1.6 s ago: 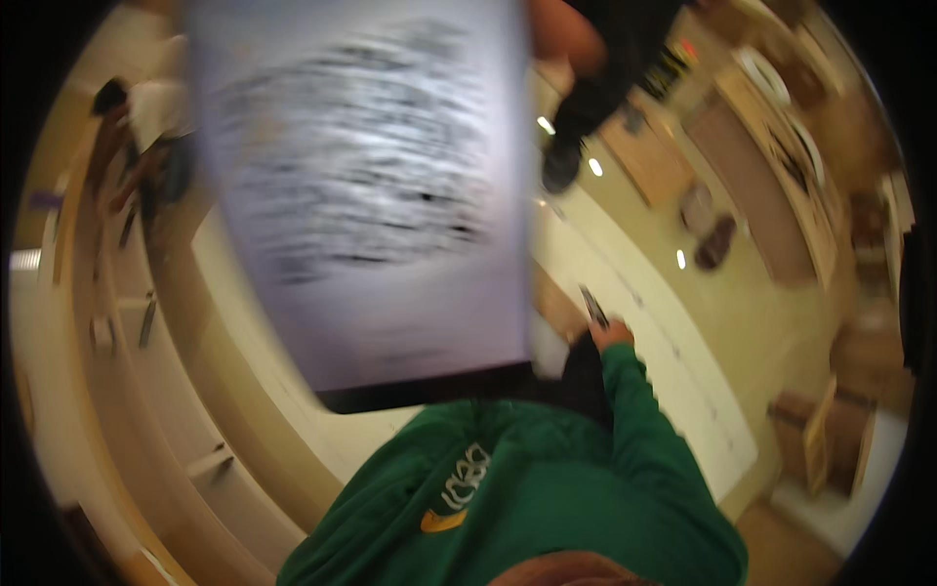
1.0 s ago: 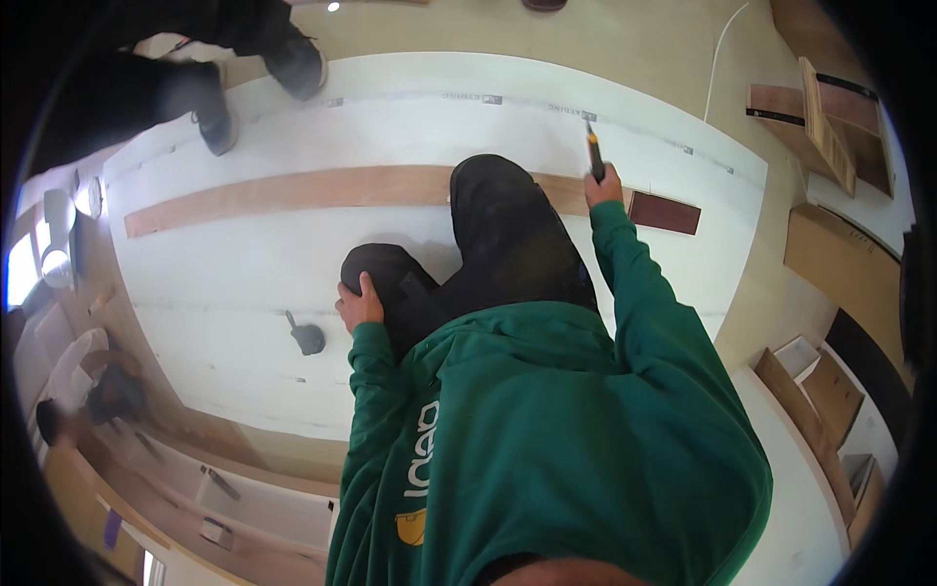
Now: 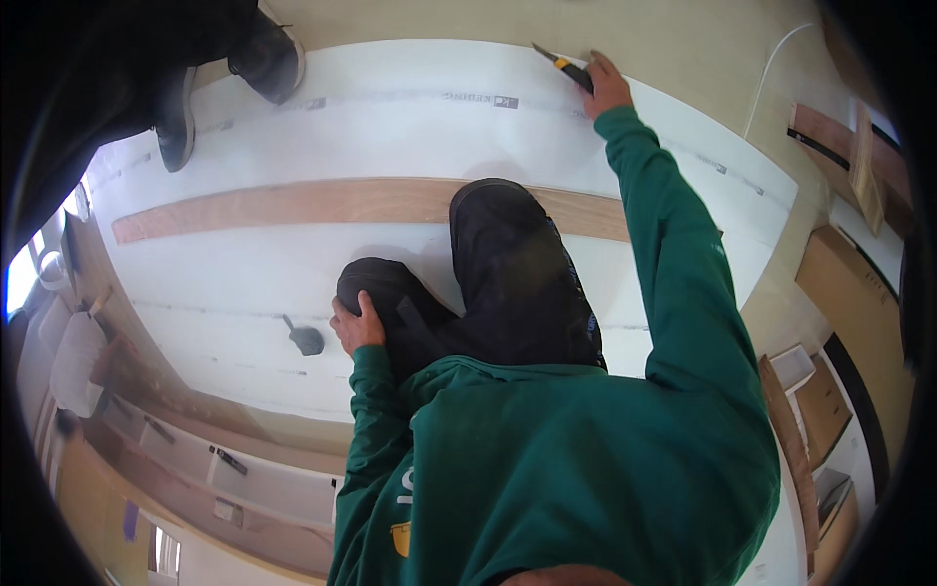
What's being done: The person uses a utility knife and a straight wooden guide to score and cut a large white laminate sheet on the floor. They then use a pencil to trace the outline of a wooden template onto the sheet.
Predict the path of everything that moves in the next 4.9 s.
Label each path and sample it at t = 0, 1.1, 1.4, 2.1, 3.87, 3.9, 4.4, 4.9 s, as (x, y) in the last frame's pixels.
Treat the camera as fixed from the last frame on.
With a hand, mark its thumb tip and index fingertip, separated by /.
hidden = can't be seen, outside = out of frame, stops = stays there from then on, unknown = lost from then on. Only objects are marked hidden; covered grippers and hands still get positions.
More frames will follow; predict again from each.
yellow and black utility knife: (568, 69) (581, 60) (423, 108) (309, 114) (173, 180) (173, 179) (173, 177) (181, 176)
long wooden guide strip: (403, 201) (403, 201) (403, 201) (221, 202) (240, 193) stops
left hand: (363, 292)/(334, 298) (338, 274)/(320, 272) (274, 206)/(257, 217) (204, 181)/(190, 217) (208, 193)/(200, 203) (208, 193)/(200, 204) unknown
right hand: (582, 85)/(585, 65) (574, 71)/(579, 60) (431, 121)/(433, 106) (324, 103)/(301, 95) (179, 180)/(188, 169) (179, 180)/(188, 169) (180, 178)/(187, 167) (190, 178)/(196, 165)

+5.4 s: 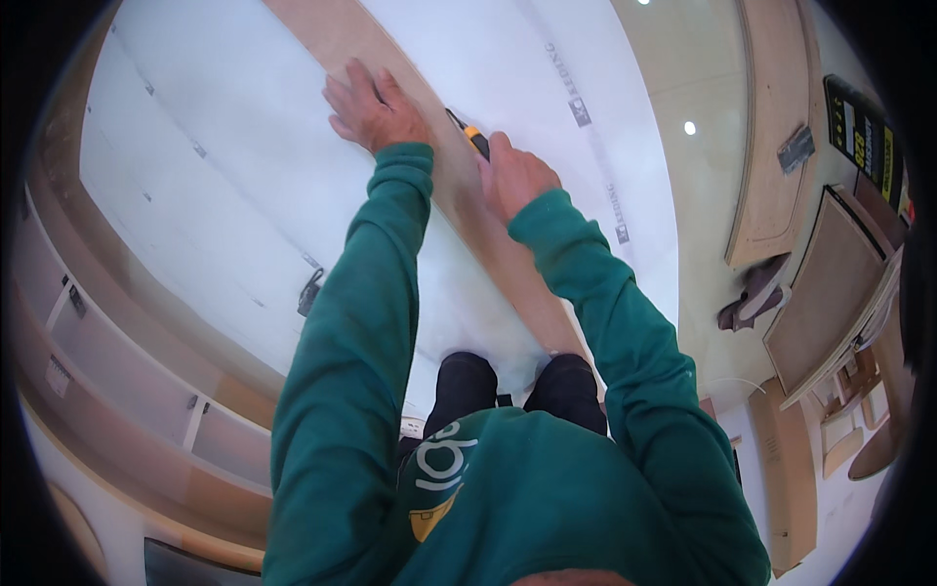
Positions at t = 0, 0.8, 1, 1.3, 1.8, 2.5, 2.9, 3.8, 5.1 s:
yellow and black utility knife: (474, 136) (566, 313) (576, 334) (583, 350) (591, 374) (593, 385) (614, 363) outside (557, 285)
long wooden guide strip: (457, 190) (479, 222) (476, 217) (475, 219) (474, 222) (472, 233) (461, 194) (441, 157) (468, 201)
left hand: (386, 75)/(355, 63) (375, 60)/(342, 51) (370, 59)/(340, 52) (368, 62)/(343, 55) (363, 61)/(338, 56) (353, 57)/(326, 52) (378, 68)/(343, 59) (391, 77)/(354, 69) (377, 61)/(346, 53)
right hand: (481, 161)/(500, 161) (565, 327)/(578, 326) (576, 347)/(585, 344) (580, 361)/(590, 360) (589, 381)/(597, 381) (590, 390)/(596, 389) (608, 367)/(613, 361) (372, 11)/(395, 10) (556, 300)/(570, 301)

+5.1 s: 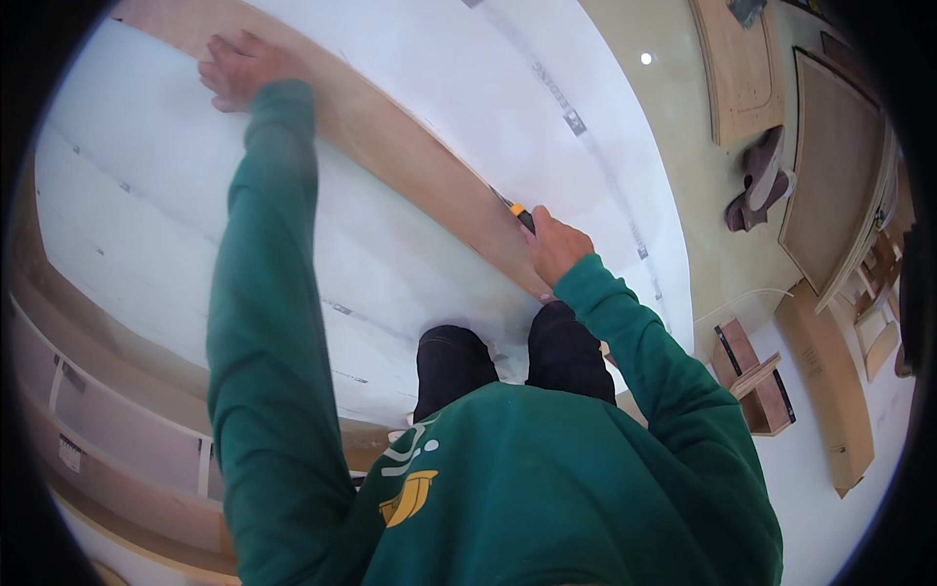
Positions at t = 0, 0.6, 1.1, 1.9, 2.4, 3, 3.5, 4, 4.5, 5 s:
yellow and black utility knife: (521, 214) (583, 293) (606, 325) outside outside (361, 68) (558, 261) (601, 313) (608, 318) outside
long wooden guide strip: (384, 142) (396, 169) (394, 173) (344, 114) (342, 114) (359, 126) (386, 150) (407, 176) (404, 168) (355, 121)
left hand: (243, 34)/(219, 41) (225, 35)/(214, 40) (222, 39)/(204, 44) (259, 45)/(228, 51) (260, 43)/(231, 50) (253, 40)/(227, 44) (235, 36)/(212, 40) (225, 39)/(213, 41) (235, 38)/(223, 44) (262, 43)/(234, 50)
right hand: (524, 231)/(542, 229) (585, 304)/(593, 299) (605, 332)/(612, 329) (256, 4)/(284, 0) outside (373, 86)/(398, 83) (563, 275)/(575, 268) (601, 322)/(610, 319) (608, 323)/(618, 322) (300, 15)/(326, 12)

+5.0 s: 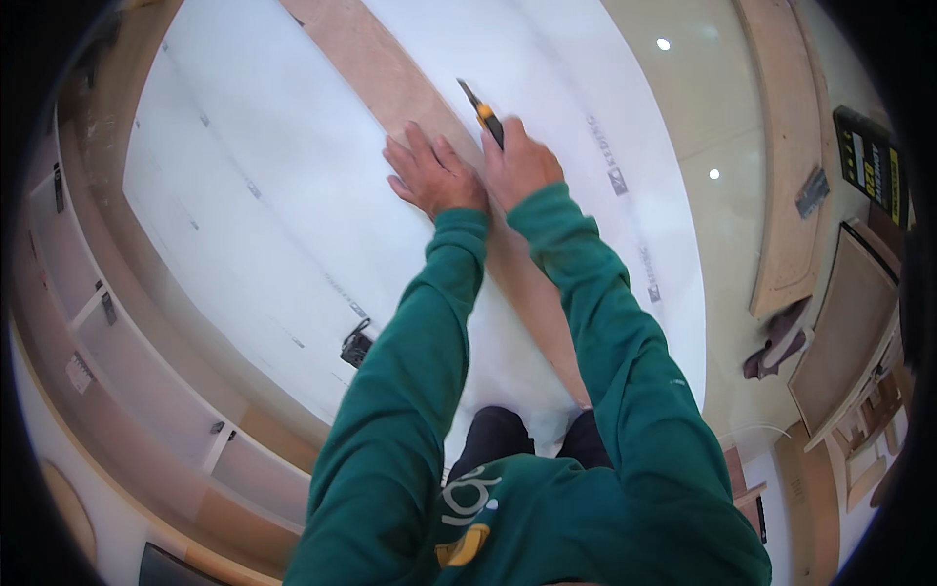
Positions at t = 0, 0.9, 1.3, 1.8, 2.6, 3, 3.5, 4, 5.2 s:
yellow and black utility knife: (488, 119) (433, 74) (542, 247) (610, 391) (631, 435) (559, 212) (424, 62) (414, 54) (617, 416)
long wooden guide strip: (501, 246) (497, 249) (502, 252) (509, 272) (503, 280) (502, 254) (494, 239) (493, 248) (506, 279)
left hand: (442, 140)/(410, 128) (439, 140)/(412, 125) (437, 131)/(408, 118) (415, 118)/(394, 107) (406, 107)/(388, 103) (436, 137)/(405, 124) (438, 140)/(406, 128) (440, 139)/(408, 125) (415, 116)/(381, 111)
right hand: (487, 138)/(506, 142) (445, 100)/(463, 97) (546, 267)/(562, 267) (611, 401)/(620, 400) (632, 443)/(638, 444) (555, 232)/(565, 229) (432, 83)/(449, 85) (428, 91)/(442, 78) (617, 427)/(624, 427)

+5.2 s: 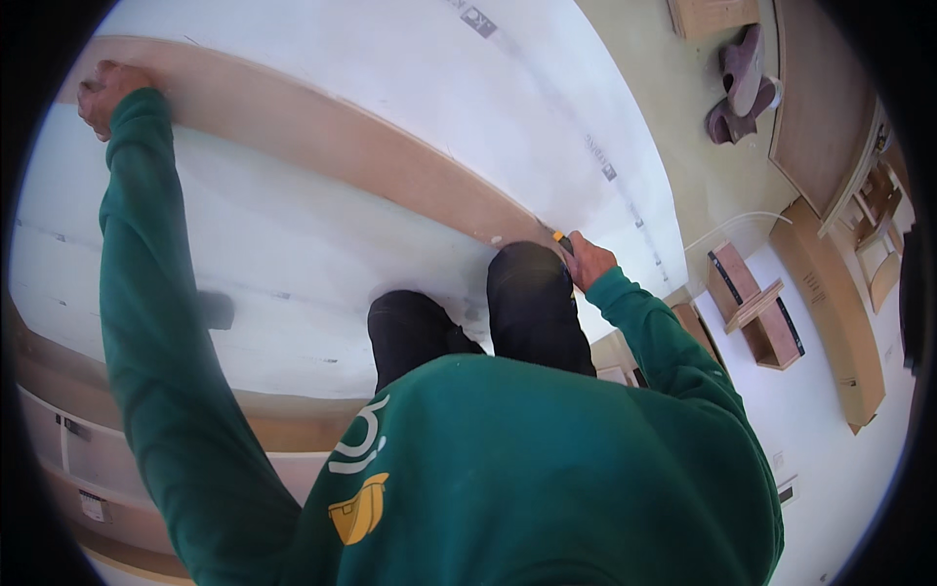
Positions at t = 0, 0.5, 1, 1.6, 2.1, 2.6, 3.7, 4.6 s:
yellow and black utility knife: (562, 240) (634, 146) (665, 78) outside hidden hidden hidden hidden
long wooden guide strip: (315, 136) (311, 129) (258, 111) (223, 99) (199, 93) (200, 83) (216, 87) (213, 95)
left hand: (105, 65)/(92, 86) (110, 62)/(94, 85) (116, 59)/(98, 78) (130, 58)/(106, 81) (128, 62)/(108, 83) (130, 61)/(111, 77) (130, 66)/(108, 83) (129, 73)/(111, 87)
right hand: (567, 255)/(577, 252) (620, 154)/(629, 151) (644, 102)/(648, 100) outside unknown

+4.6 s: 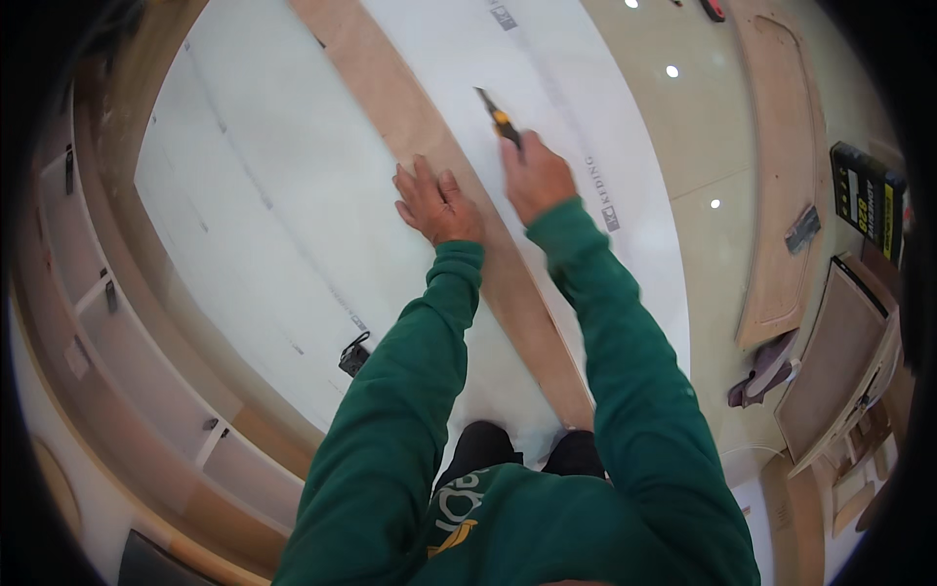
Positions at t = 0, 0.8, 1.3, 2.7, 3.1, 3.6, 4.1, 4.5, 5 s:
yellow and black utility knife: (504, 125) (431, 84) (507, 184) (716, 137) (675, 137) (674, 132) (683, 132) (683, 135) (684, 146)
long wooden guide strip: (498, 264) (497, 265) (498, 269) (497, 258) (471, 227) (391, 262) (333, 297) (325, 292) (325, 292)
left hand: (446, 177)/(417, 162) (448, 172)/(420, 152) (447, 172)/(421, 154) (454, 167)/(415, 154) (481, 173)/(408, 158) (393, 230)/(347, 220) (287, 236)/(258, 228) (428, 136)/(375, 123) (440, 114)/(388, 101)
right hand: (506, 147)/(521, 157) (444, 114)/(460, 107) (515, 197)/(528, 195) (687, 138)/(705, 136) (673, 144)/(694, 137) (672, 143)/(692, 138) (676, 141)/(697, 135) (677, 145)/(697, 139) (680, 157)/(699, 147)

